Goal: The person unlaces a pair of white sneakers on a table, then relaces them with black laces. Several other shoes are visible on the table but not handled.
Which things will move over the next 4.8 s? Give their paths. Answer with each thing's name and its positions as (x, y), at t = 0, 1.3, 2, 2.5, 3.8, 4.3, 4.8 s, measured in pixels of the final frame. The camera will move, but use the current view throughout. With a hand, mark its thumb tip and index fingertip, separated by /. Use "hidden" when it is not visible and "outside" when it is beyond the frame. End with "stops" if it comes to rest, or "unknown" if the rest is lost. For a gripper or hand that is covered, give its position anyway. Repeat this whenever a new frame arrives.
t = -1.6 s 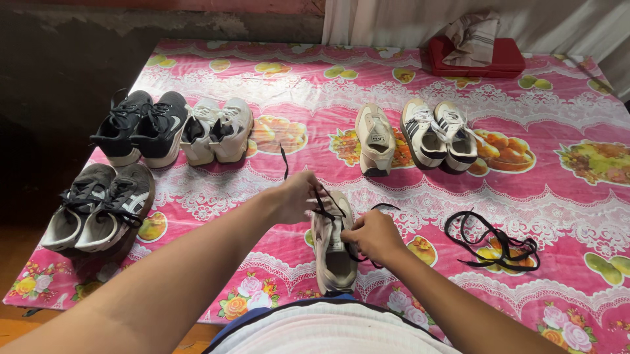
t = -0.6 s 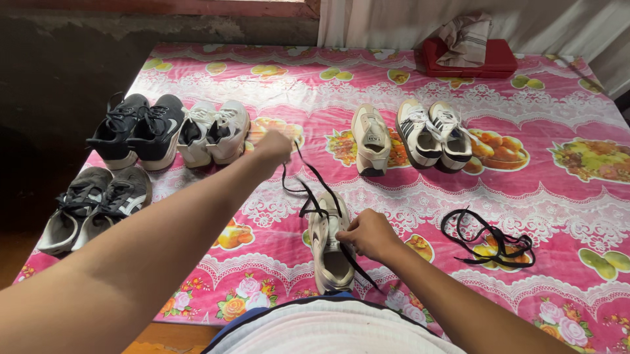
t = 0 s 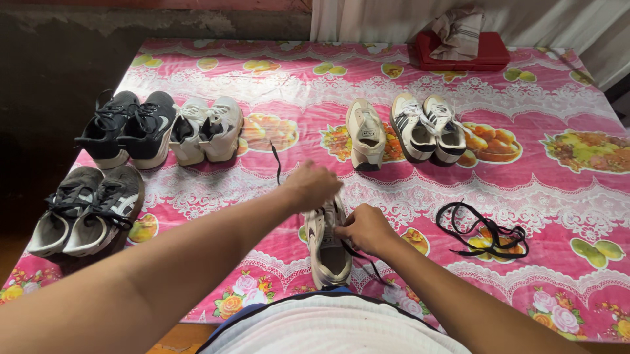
cream sneaker with black swoosh: (329, 244) (327, 240) (326, 242) (326, 239) (348, 240) stops
black shoelace: (325, 209) (306, 179) (296, 166) (308, 193) (322, 213) (313, 186) (289, 199)
left hand: (326, 193)/(328, 194) (294, 124)/(292, 123) (320, 211)/(319, 206) (323, 181)/(315, 186) (331, 182)/(337, 179) (330, 218)/(326, 214) (216, 160)/(212, 159)
right hand: (335, 233)/(346, 236) (336, 234)/(346, 237) (335, 234)/(346, 237) (340, 236)/(347, 236) (368, 236)/(374, 231) stops

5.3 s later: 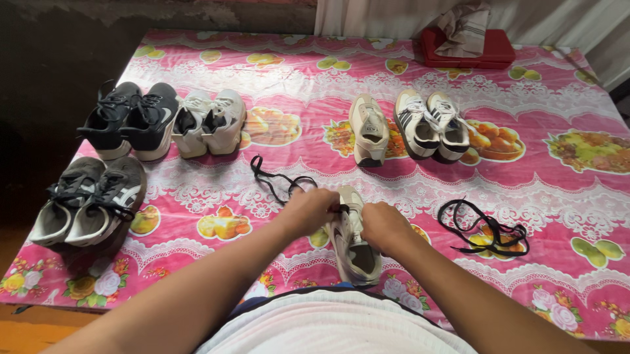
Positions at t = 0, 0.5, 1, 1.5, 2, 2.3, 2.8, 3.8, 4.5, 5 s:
cream sneaker with black swoosh: (354, 239) (352, 238) (344, 238) (341, 227) (338, 210) (338, 210) (338, 210) (336, 198) (339, 211) (339, 211)
cream sneaker with tongue label: (368, 131) (368, 131) (368, 131) (368, 131) (368, 131) (368, 131) (386, 115) (436, 187) (441, 218) (441, 218)
black shoelace: (287, 185) (282, 187) (281, 190) (283, 188) (274, 192) (280, 192) (293, 175) (285, 169) (284, 206) (284, 206)
black shoelace: (483, 230) (483, 230) (483, 230) (483, 230) (483, 230) (483, 230) (483, 230) (483, 230) (469, 189) (476, 153)
left hand: (333, 216)/(332, 208) (238, 170)/(237, 166) (267, 175)/(265, 176) (295, 225)/(304, 219) (289, 219)/(290, 211) (302, 220)/(303, 210) (326, 216)/(318, 197) (304, 207)/(305, 177) (416, 193)/(423, 178) (325, 140)/(329, 143)
right hand: (367, 232)/(371, 226) (367, 233)/(372, 228) (361, 233)/(371, 231) (361, 249)/(366, 249) (386, 205)/(385, 206) (378, 158)/(382, 134) (387, 148)/(394, 141) (397, 236)/(407, 229) (431, 212)/(433, 211) (477, 152)/(472, 167)

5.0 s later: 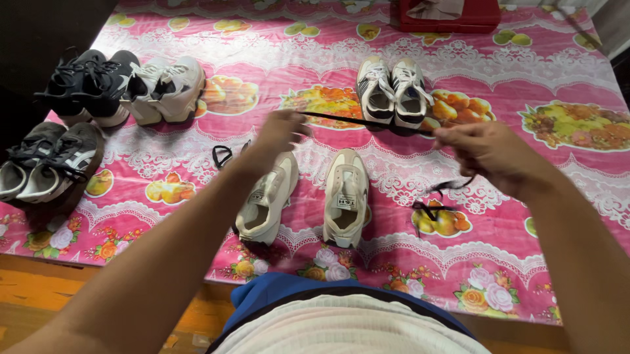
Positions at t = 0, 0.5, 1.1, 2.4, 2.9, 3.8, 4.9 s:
black shoelace: (413, 132) (369, 129) (391, 165) (339, 137) (332, 140) (329, 141) (335, 142)
left hand: (299, 119)/(304, 123) (151, 148)/(159, 132) (376, 115)/(373, 118) (337, 156)/(341, 162) (346, 190)/(343, 181) (351, 187)/(346, 181) (351, 183)/(346, 178)
right hand: (442, 133)/(438, 150) (554, 120)/(542, 135) (371, 130)/(379, 144) (395, 140)/(387, 147) (365, 164)/(371, 162) (357, 171)/(362, 163) (361, 181)/(370, 167)

